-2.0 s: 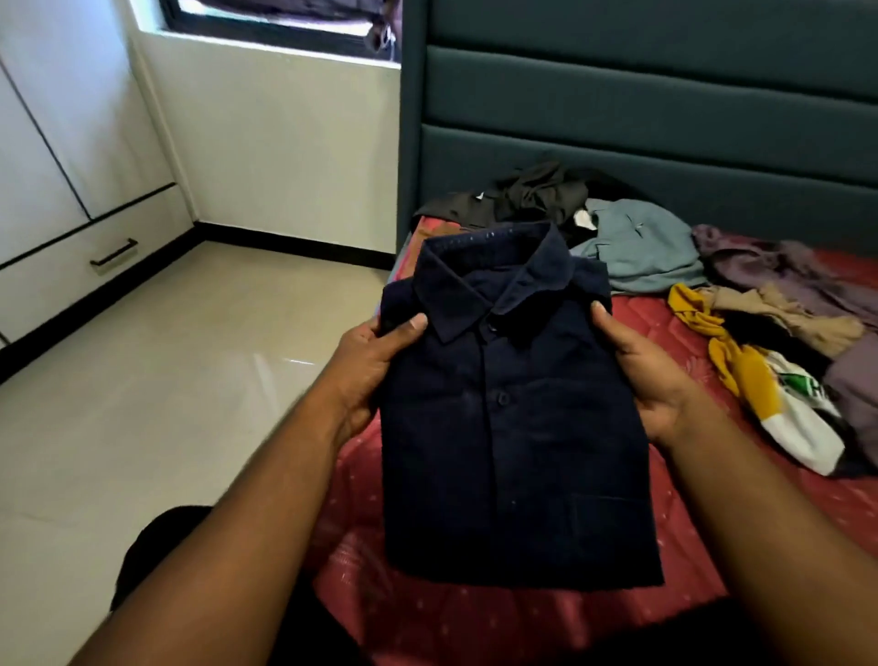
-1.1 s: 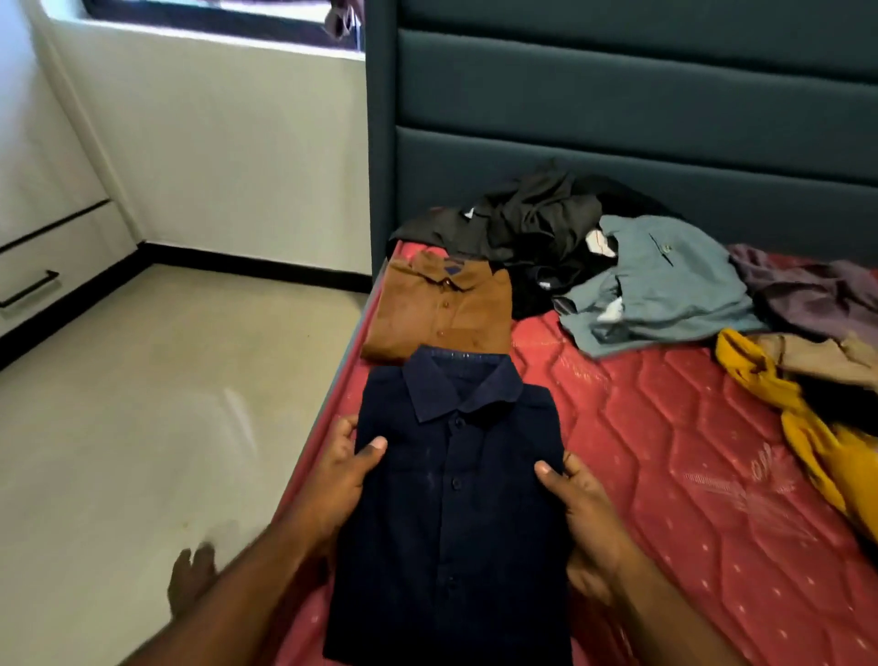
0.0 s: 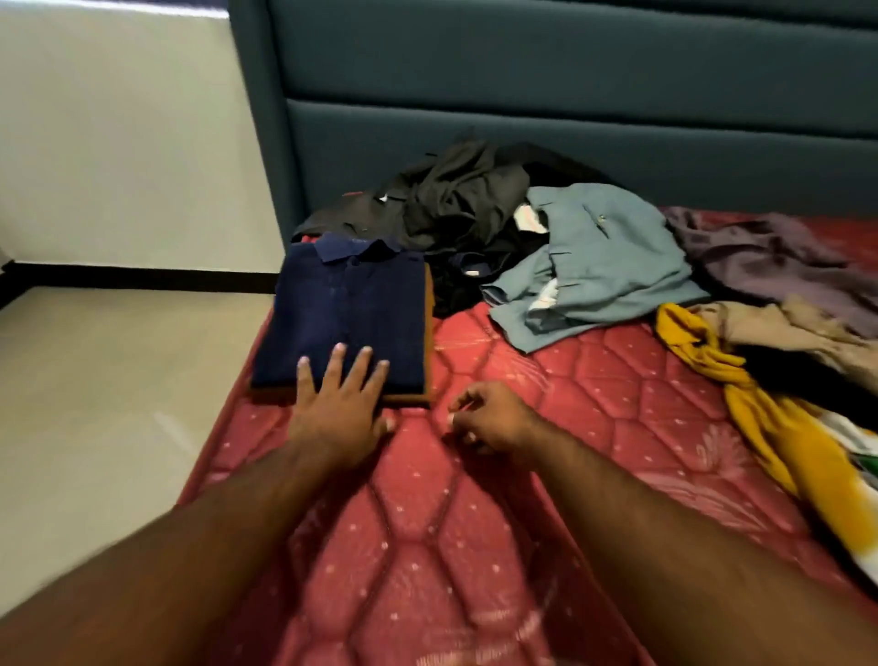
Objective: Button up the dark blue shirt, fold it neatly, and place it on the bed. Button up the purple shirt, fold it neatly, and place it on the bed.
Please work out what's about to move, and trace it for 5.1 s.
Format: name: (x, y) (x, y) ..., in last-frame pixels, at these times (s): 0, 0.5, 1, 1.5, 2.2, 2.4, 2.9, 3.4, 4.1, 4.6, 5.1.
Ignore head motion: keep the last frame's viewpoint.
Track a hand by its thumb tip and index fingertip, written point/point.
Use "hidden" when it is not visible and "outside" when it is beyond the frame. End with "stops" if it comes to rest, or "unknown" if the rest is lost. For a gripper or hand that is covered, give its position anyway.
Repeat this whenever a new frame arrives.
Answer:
purple button-up shirt: (782, 264) outside outside (743, 480) outside outside outside outside hidden hidden outside
left hand: (397, 404)/(383, 349) (825, 561)/(782, 479) outside outside outside outside outside outside unknown
right hand: (451, 421)/(451, 417) outside outside outside outside outside outside outside/(693, 660) unknown

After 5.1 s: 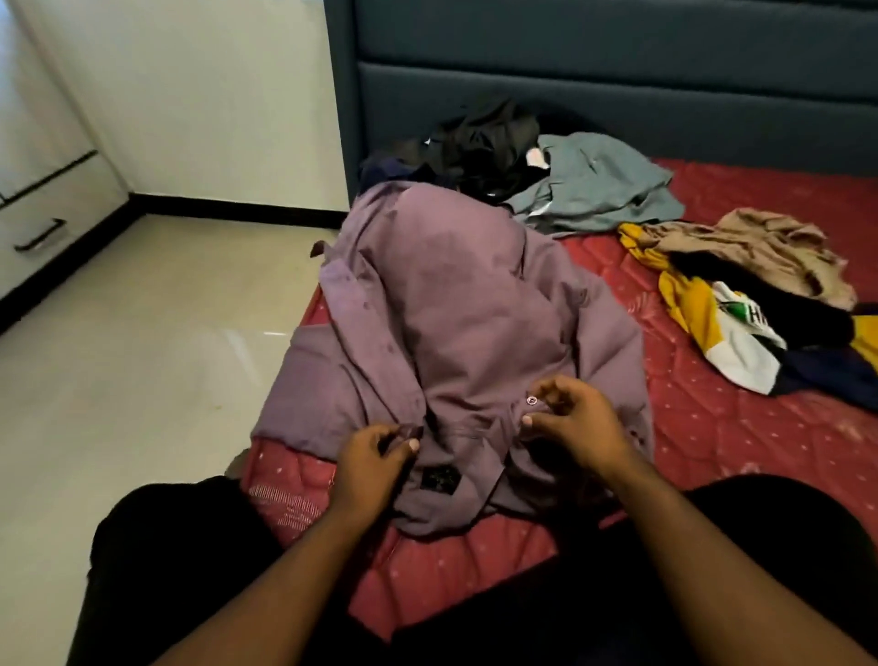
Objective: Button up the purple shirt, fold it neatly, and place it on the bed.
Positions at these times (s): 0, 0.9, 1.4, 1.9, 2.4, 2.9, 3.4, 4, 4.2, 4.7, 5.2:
left hand: (416, 445)/(414, 445) (440, 444)/(442, 436) (430, 429)/(443, 435) (441, 442)/(442, 442) (447, 446)/(452, 443) (445, 449)/(446, 445) (440, 451)/(443, 449) (419, 477)/(429, 473) (418, 481)/(431, 476) (432, 464)/(435, 477) (439, 448)/(446, 437)
right hand: (527, 427)/(530, 402) (456, 449)/(449, 433) (449, 443)/(449, 429) (455, 449)/(446, 430) (455, 448)/(454, 431) (451, 448)/(440, 423) (446, 443)/(444, 435) (444, 479)/(428, 470) (439, 474)/(422, 464) (458, 468)/(431, 468) (451, 445)/(458, 451)

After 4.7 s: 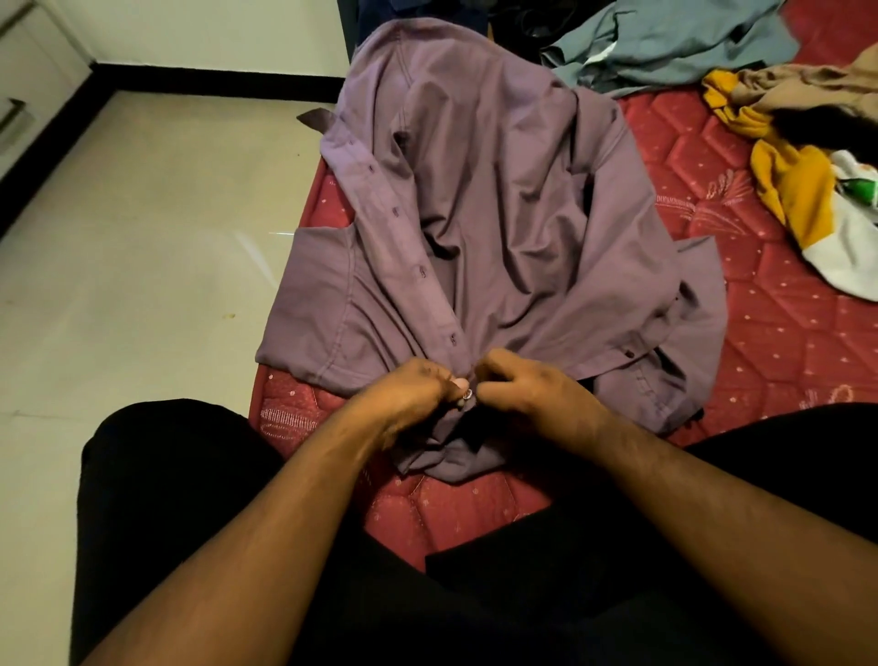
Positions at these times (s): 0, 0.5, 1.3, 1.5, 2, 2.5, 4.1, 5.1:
purple button-up shirt: (494, 244) (496, 248) (482, 251) (492, 207) (527, 222) (482, 238) (567, 206) (513, 277)
left hand: (463, 388)/(468, 405) (474, 375)/(482, 360) (459, 365)/(454, 364) (480, 173)/(477, 166) (395, 156)/(377, 106) (429, 336)/(405, 317) outside (297, 165)/(293, 154)
right hand: (495, 395)/(464, 396) (488, 370)/(496, 376) (505, 356)/(513, 345) (637, 260)/(629, 244) (666, 216)/(652, 180) (491, 383)/(494, 383) (612, 98)/(615, 99) (718, 165)/(710, 141)

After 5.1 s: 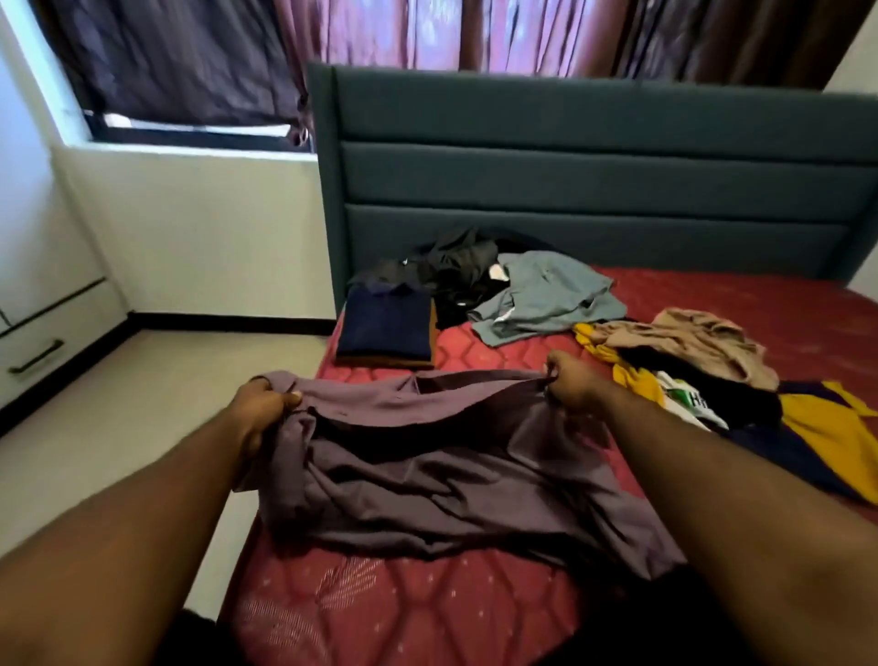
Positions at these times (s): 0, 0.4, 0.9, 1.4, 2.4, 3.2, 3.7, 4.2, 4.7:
purple button-up shirt: (446, 467) (452, 426) (466, 465) (444, 455) (448, 462) (445, 462) (459, 460) (438, 461) (478, 474)
left hand: (301, 399)/(299, 391) (285, 350)/(271, 351) (373, 502)/(365, 444) (344, 468)/(346, 468) (354, 511)/(352, 472) (307, 576)/(321, 510) (318, 454)/(328, 445) (316, 460)/(301, 463) (389, 486)/(351, 483)
right hand: (559, 391)/(548, 380) (565, 336)/(559, 324) (499, 529)/(502, 530) (508, 459)/(518, 474) (524, 456)/(517, 393) (513, 493)/(523, 500) (412, 472)/(421, 471) (553, 445)/(525, 432) (582, 418)/(568, 379)

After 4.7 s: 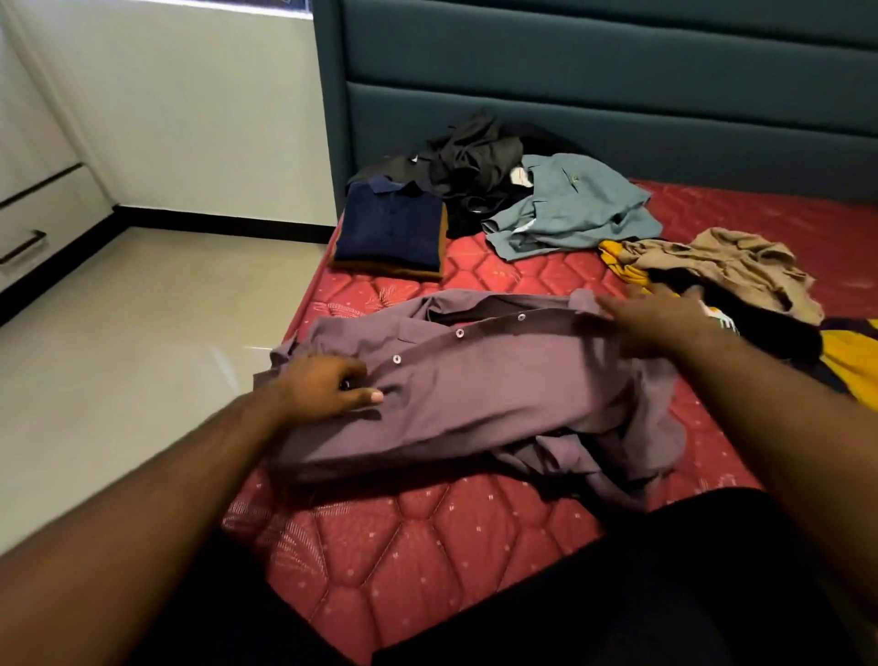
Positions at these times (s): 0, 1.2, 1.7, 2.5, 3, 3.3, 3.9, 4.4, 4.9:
purple button-up shirt: (487, 391) (491, 418) (493, 433) (492, 446) (494, 448) (492, 447) (496, 450) (484, 445) (486, 442)
left hand: (389, 399)/(348, 393) (355, 424)/(362, 398) (348, 447)/(351, 437) (383, 454)/(385, 458) (387, 473)/(393, 454) (392, 467)/(394, 449) (388, 475)/(392, 466) (394, 457)/(411, 448) (378, 460)/(380, 446)
right hand: (608, 339)/(597, 296) (444, 419)/(434, 405) (387, 457)/(387, 458) (398, 464)/(393, 462) (399, 468)/(404, 467) (398, 466)/(401, 444) (395, 469)/(404, 461) (425, 482)/(422, 470) (425, 469)/(427, 470)

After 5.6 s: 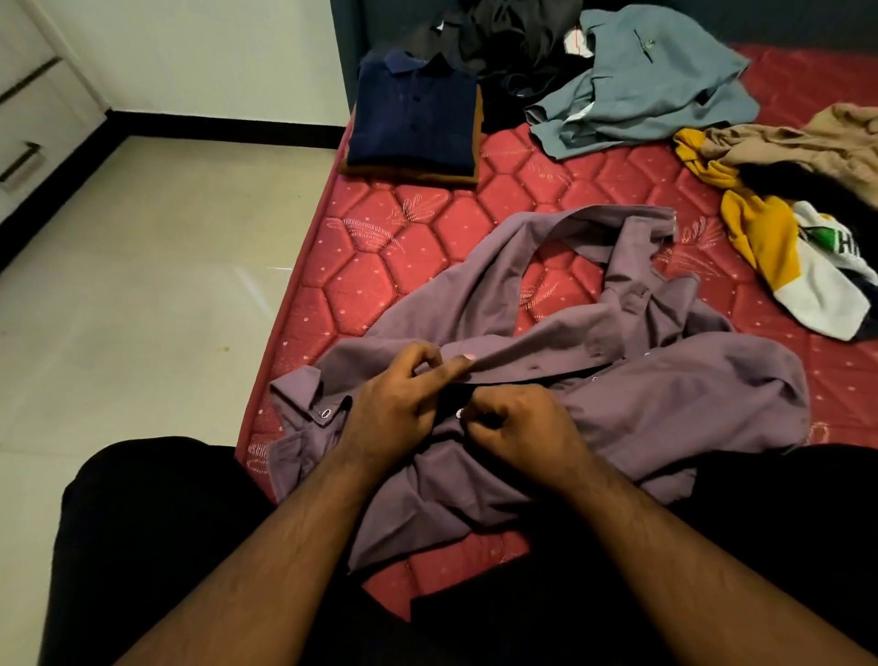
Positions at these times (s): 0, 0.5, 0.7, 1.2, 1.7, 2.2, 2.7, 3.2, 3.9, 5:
left hand: (444, 383)/(465, 358) (452, 391)/(458, 388) (446, 395)/(450, 385) (448, 401)/(463, 385) (453, 401)/(461, 382) (452, 401)/(457, 388) (450, 398)/(454, 393) (459, 407)/(462, 395) (450, 442)/(435, 372) (422, 395)/(430, 393)
right hand: (469, 414)/(471, 421) (471, 401)/(461, 401) (469, 398)/(462, 398) (467, 394)/(460, 394) (466, 396)/(460, 393) (463, 398)/(457, 377) (460, 400)/(460, 389) (469, 395)/(471, 395) (476, 397)/(480, 388) (445, 417)/(454, 418)

